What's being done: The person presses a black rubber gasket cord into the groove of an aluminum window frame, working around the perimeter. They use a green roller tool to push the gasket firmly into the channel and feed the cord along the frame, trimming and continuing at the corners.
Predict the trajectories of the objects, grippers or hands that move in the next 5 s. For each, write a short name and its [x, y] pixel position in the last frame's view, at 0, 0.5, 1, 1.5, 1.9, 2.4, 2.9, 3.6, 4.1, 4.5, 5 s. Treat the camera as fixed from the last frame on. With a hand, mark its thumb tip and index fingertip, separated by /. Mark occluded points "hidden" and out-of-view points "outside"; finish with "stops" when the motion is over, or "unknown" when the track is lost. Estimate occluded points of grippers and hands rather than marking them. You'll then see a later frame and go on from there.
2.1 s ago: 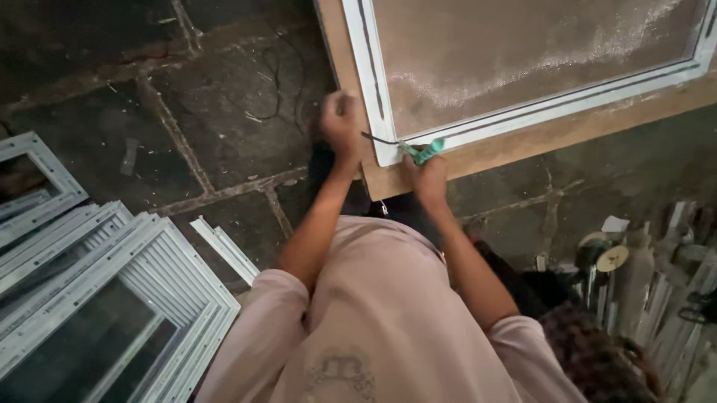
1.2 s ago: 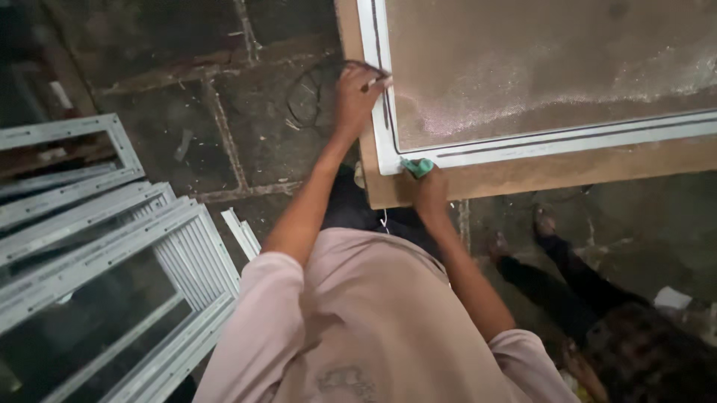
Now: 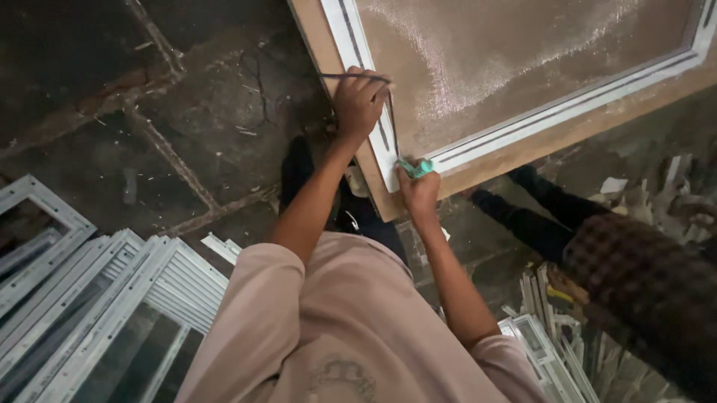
green roller tool: [417, 168] [410, 157] [429, 171] [426, 133] [429, 137] [421, 129] [419, 133] [424, 109] [421, 88] [412, 58] outside
black rubber gasket cord: [367, 76] [368, 77] [355, 150] [381, 147] [392, 157] [381, 163] stops
left hand: [389, 85]/[387, 80] [391, 77]/[386, 72] [314, 120]/[316, 137] [376, 142]/[365, 138] [385, 175]/[385, 170] [382, 136]/[366, 140] [384, 128]/[369, 137] [379, 88]/[359, 104] [378, 72]/[360, 90] [355, 15]/[338, 36] outside/[346, 26]
right hand: [398, 167]/[405, 164] [394, 163]/[400, 161] [406, 170]/[412, 166] [403, 141]/[412, 145] [403, 141]/[412, 144] [395, 141]/[405, 140] [391, 142]/[404, 148] [396, 122]/[403, 116] [388, 99]/[397, 93] [378, 70]/[387, 60] [358, 4]/outside

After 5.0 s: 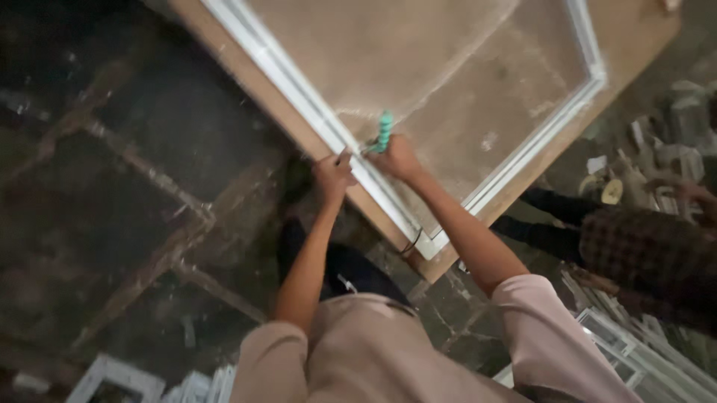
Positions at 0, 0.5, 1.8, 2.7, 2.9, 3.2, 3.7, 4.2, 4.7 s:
green roller tool: [382, 134] [452, 202] [429, 239] [430, 243] [418, 234] [399, 202] [400, 207] [394, 197] [426, 238]
black rubber gasket cord: [412, 243] [403, 248] [360, 128] [338, 118] [341, 120] [338, 120] [346, 114] [340, 112] [347, 119]
left hand: [352, 142]/[353, 163] [373, 235]/[388, 264] [355, 127]/[346, 121] [348, 129]/[335, 123] [346, 129]/[336, 123] [345, 133]/[336, 126] [353, 125]/[345, 124] stops
right hand: [358, 150]/[365, 141] [428, 203]/[433, 205] [416, 236]/[419, 231] [414, 242]/[418, 237] [402, 236]/[411, 235] [384, 205]/[387, 200] [385, 206]/[389, 200] [378, 200]/[382, 193] [418, 242]/[422, 236]

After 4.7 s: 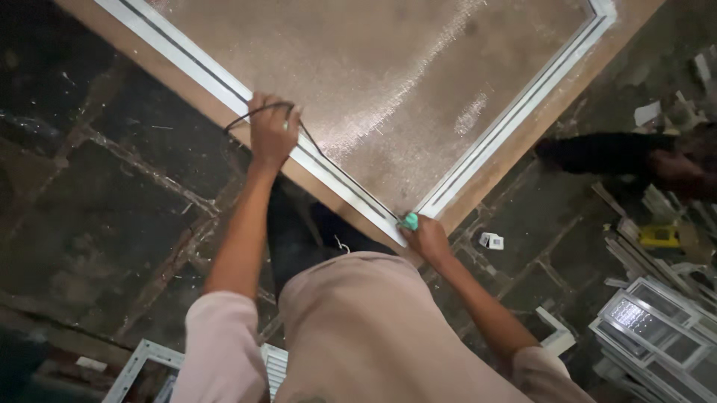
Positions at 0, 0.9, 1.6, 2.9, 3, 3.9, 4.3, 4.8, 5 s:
green roller tool: [409, 222] [353, 165] [337, 145] [337, 117] [334, 121] [305, 93] [351, 138] [317, 113] [293, 95]
black rubber gasket cord: [282, 106] [289, 163] [236, 83] [291, 155] stops
left hand: [300, 111]/[293, 108] [266, 158]/[259, 155] [275, 98]/[265, 89] [305, 138]/[295, 156] [303, 138]/[297, 160] [285, 125]/[282, 150] [263, 98]/[253, 119] [250, 93]/[242, 114] [247, 90]/[241, 109]
right hand: [399, 227]/[405, 220] [339, 176]/[347, 175] [319, 150]/[325, 145] [316, 139]/[322, 134] [315, 142]/[321, 138] [285, 116]/[290, 110] [332, 151]/[333, 140] [295, 132]/[302, 122] [272, 117]/[282, 107]

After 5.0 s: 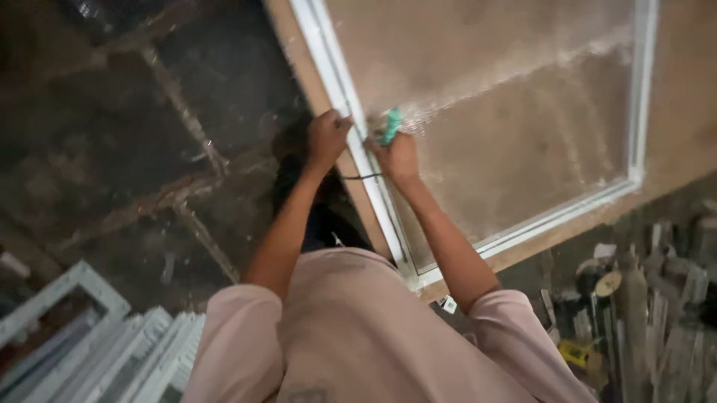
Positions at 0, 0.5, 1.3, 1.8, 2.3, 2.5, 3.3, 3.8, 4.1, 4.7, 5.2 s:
green roller tool: [390, 128] [385, 108] [379, 82] [369, 53] [355, 27] outside outside [344, 18] outside outside outside
left hand: [361, 108]/[345, 119] [361, 98]/[346, 115] [349, 54]/[343, 74] [341, 25]/[333, 52] [327, 3]/[320, 24] [323, 4]/[319, 29] outside outside outside outside outside
right hand: [365, 137]/[373, 131] [360, 114]/[370, 113] [354, 88]/[365, 87] [342, 60]/[355, 62] [332, 37]/[348, 39] [319, 6]/[332, 16] outside [320, 17]/[328, 11] outside outside outside

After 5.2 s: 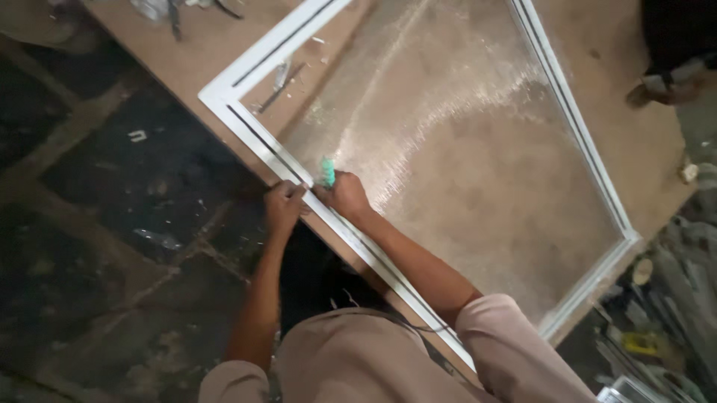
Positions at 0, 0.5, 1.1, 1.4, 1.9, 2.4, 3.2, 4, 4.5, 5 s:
green roller tool: [327, 174] [322, 165] [319, 162] [318, 159] [306, 146] [290, 132] [280, 116] [283, 105] [248, 69] [321, 79]
left hand: [310, 180]/[308, 191] [297, 164]/[298, 178] [291, 154]/[289, 170] [288, 153]/[291, 170] [273, 131]/[270, 147] [268, 129]/[268, 150] [250, 104]/[244, 124] [238, 102]/[244, 126] [228, 92]/[241, 119] [250, 99]/[252, 110]
right hand: [316, 191]/[324, 190] [306, 182]/[315, 177] [305, 177]/[316, 175] [301, 173]/[312, 172] [289, 162]/[302, 157] [273, 144]/[288, 143] [264, 136]/[281, 132] [262, 130]/[275, 130] [227, 97]/[249, 100] [286, 95]/[298, 107]

